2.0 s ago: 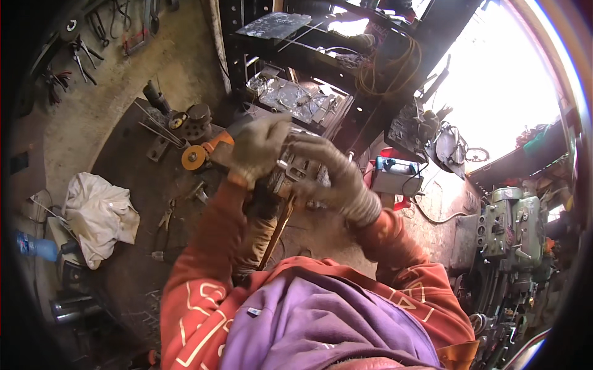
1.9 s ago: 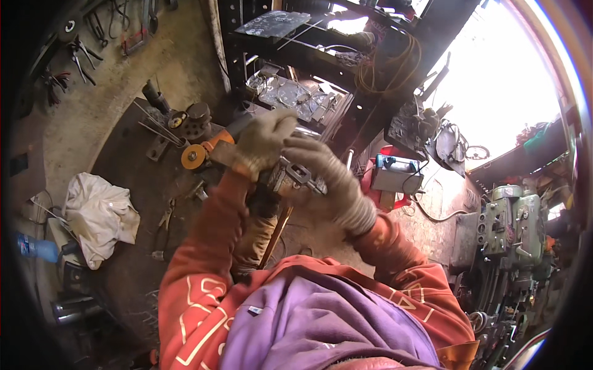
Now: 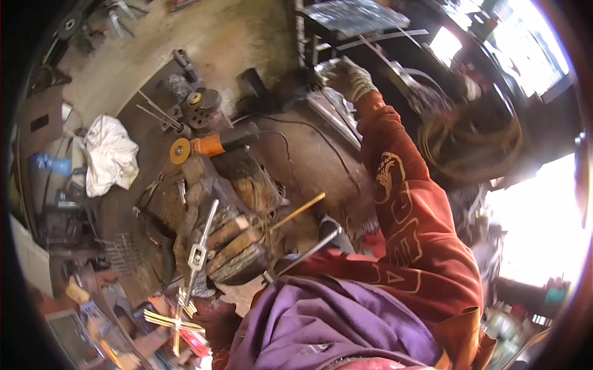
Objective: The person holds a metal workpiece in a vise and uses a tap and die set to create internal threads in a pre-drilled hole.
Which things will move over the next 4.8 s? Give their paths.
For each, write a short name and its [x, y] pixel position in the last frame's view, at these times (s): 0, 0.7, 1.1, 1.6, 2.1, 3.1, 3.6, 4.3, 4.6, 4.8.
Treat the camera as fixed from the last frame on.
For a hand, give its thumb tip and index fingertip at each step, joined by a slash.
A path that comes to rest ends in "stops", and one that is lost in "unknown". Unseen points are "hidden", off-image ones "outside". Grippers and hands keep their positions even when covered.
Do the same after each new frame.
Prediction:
long thin steel rod: [378, 54] [348, 42] [175, 196] [110, 331] [65, 294] hidden hidden hidden hidden hidden
left hand: [188, 229]/[185, 219] [202, 251]/[196, 245] [174, 266]/[169, 249] [119, 297]/[125, 286] [75, 266]/[84, 267] [104, 241]/[113, 225] [108, 267]/[115, 260] [96, 236]/[106, 231] [55, 228]/[56, 229] [53, 228]/[52, 227]
right hand: [337, 68]/[329, 65] [327, 56]/[317, 54] [220, 193]/[196, 185] [164, 314]/[171, 315] [137, 287]/[136, 276] unknown

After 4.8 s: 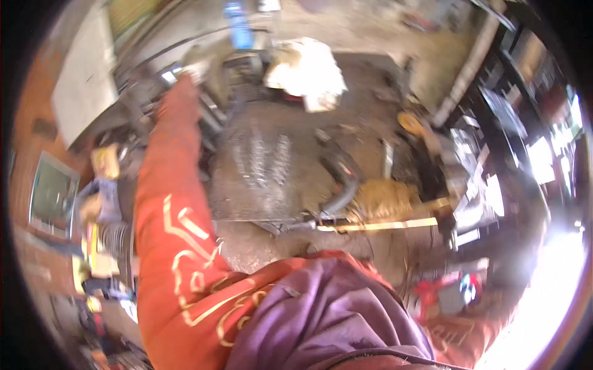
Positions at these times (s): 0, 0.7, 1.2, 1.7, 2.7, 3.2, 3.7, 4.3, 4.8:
silver tap wrench with tap: hidden [455, 180] [460, 181] [439, 187] [458, 185] [449, 182] [454, 187] stops
left hand: [205, 58]/[195, 58] [457, 199]/[456, 181] [450, 168]/[449, 150] [487, 188]/[487, 186] [463, 144]/[463, 139] [468, 161]/[470, 155] [451, 174]/[451, 165] [486, 189]/[486, 177] [455, 155]/[454, 157]
right hand: [485, 148]/[479, 138] [442, 141]/[438, 130] [461, 174]/[457, 153] [401, 174]/[430, 141] [471, 177]/[478, 162] [453, 149]/[468, 130] [450, 163]/[447, 155] [427, 147]/[451, 130] [463, 163]/[460, 154]

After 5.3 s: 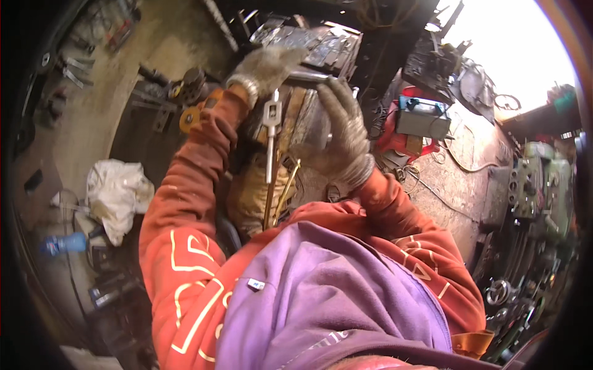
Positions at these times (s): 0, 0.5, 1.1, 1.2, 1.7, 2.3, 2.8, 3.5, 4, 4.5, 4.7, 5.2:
silver tap wrench with tap: [271, 114] [268, 118] [262, 126] [260, 117] [269, 116] [275, 118] [262, 111] [268, 118] [267, 124] [271, 119] stops
left hand: [301, 55]/[294, 56] [336, 87]/[322, 80] [331, 123]/[326, 103] [314, 116]/[311, 90] [244, 73]/[246, 58] [338, 183]/[338, 173] [273, 83]/[243, 95] [262, 136]/[236, 132] [296, 190]/[296, 181] [311, 107]/[299, 97] [312, 176]/[300, 158] [295, 92]/[273, 87]
right hand: [288, 149]/[314, 87] [289, 157]/[303, 95] [302, 125]/[303, 104] [302, 133]/[309, 104] [296, 149]/[320, 93] [298, 150]/[327, 95] [288, 151]/[315, 95] [297, 150]/[323, 96] [296, 145]/[324, 98] [299, 145]/[323, 99] [303, 143]/[326, 99] [295, 145]/[321, 96]

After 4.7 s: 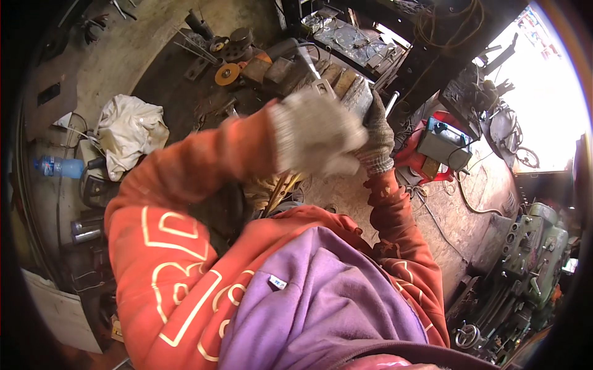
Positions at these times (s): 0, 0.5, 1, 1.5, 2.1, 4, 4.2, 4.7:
silver tap wrench with tap: [322, 89] [319, 92] [317, 91] [318, 90] hidden [316, 92] [313, 92] [307, 91]
left hand: [344, 155]/[336, 135] [347, 75]/[326, 64] [301, 119]/[266, 114] [345, 161]/[334, 142] [353, 99]/[346, 88] [317, 149]/[316, 138] [354, 97]/[351, 88] [312, 182]/[306, 178]
right hand: [336, 128]/[370, 94] [329, 127]/[367, 89] [331, 132]/[370, 92] [328, 128]/[369, 89] [329, 130]/[366, 90] [324, 130]/[366, 87] stops

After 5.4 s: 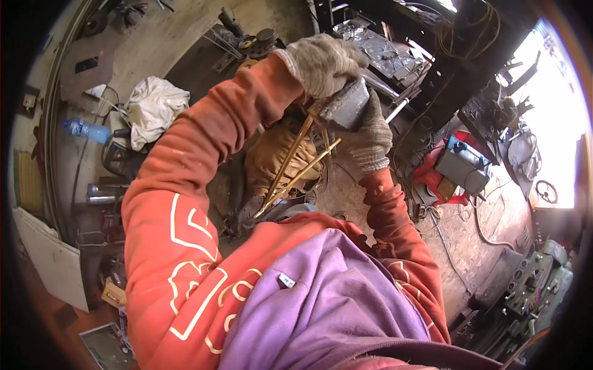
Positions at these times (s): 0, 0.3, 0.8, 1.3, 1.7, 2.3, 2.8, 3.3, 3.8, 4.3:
silver tap wrench with tap: [309, 84] [308, 83] [302, 93] [314, 79] [317, 85] [314, 83] [310, 79] [325, 88] [337, 96] [331, 82]
left hand: [349, 74]/[357, 68] [289, 118]/[286, 104] [337, 83]/[337, 70] [344, 185]/[346, 168] [325, 71]/[327, 61] [351, 96]/[348, 88] [269, 207]/[282, 197] [336, 86]/[339, 76] [329, 108]/[337, 89] [306, 57]/[317, 56]
right hand: [322, 123]/[369, 85] [323, 126]/[368, 88] [323, 125]/[370, 89] [332, 120]/[372, 92] [327, 128]/[373, 89] [326, 122]/[373, 89] [290, 128]/[304, 92] [293, 121]/[307, 87] stops

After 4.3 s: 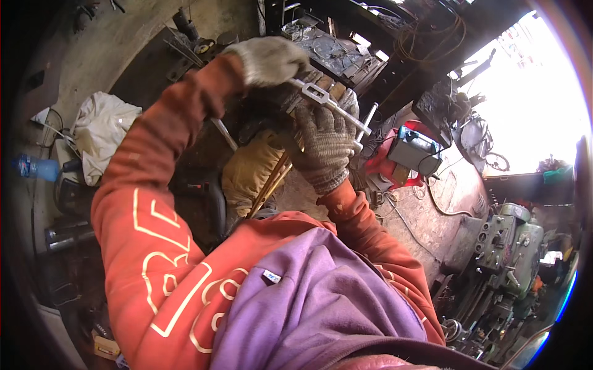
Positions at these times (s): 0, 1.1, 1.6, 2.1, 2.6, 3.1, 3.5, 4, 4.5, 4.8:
silver tap wrench with tap: [316, 93] [321, 102] [317, 106] [314, 103] [325, 94] [310, 111] [324, 97] [308, 80] [225, 146] [226, 142]
brass rod workpiece: [273, 176] [273, 176] [273, 176] [273, 176] [273, 176] [273, 176] [273, 176] [273, 176] [273, 176] [284, 159]
left hand: [292, 66]/[301, 65] [290, 122]/[322, 100] [334, 96]/[343, 79] [326, 106]/[341, 87] [320, 99]/[328, 85] [331, 91]/[335, 75] [316, 89]/[334, 82] [299, 98]/[297, 75] [226, 144]/[215, 135] [299, 156]/[294, 148]
right hand: [280, 138]/[299, 104] [288, 130]/[303, 101] [290, 128]/[302, 108] [289, 130]/[302, 111] [290, 128]/[303, 110] [289, 130]/[304, 107] [287, 128]/[302, 111] [284, 134]/[289, 106] [369, 133]/[382, 121] [408, 89]/[383, 91]

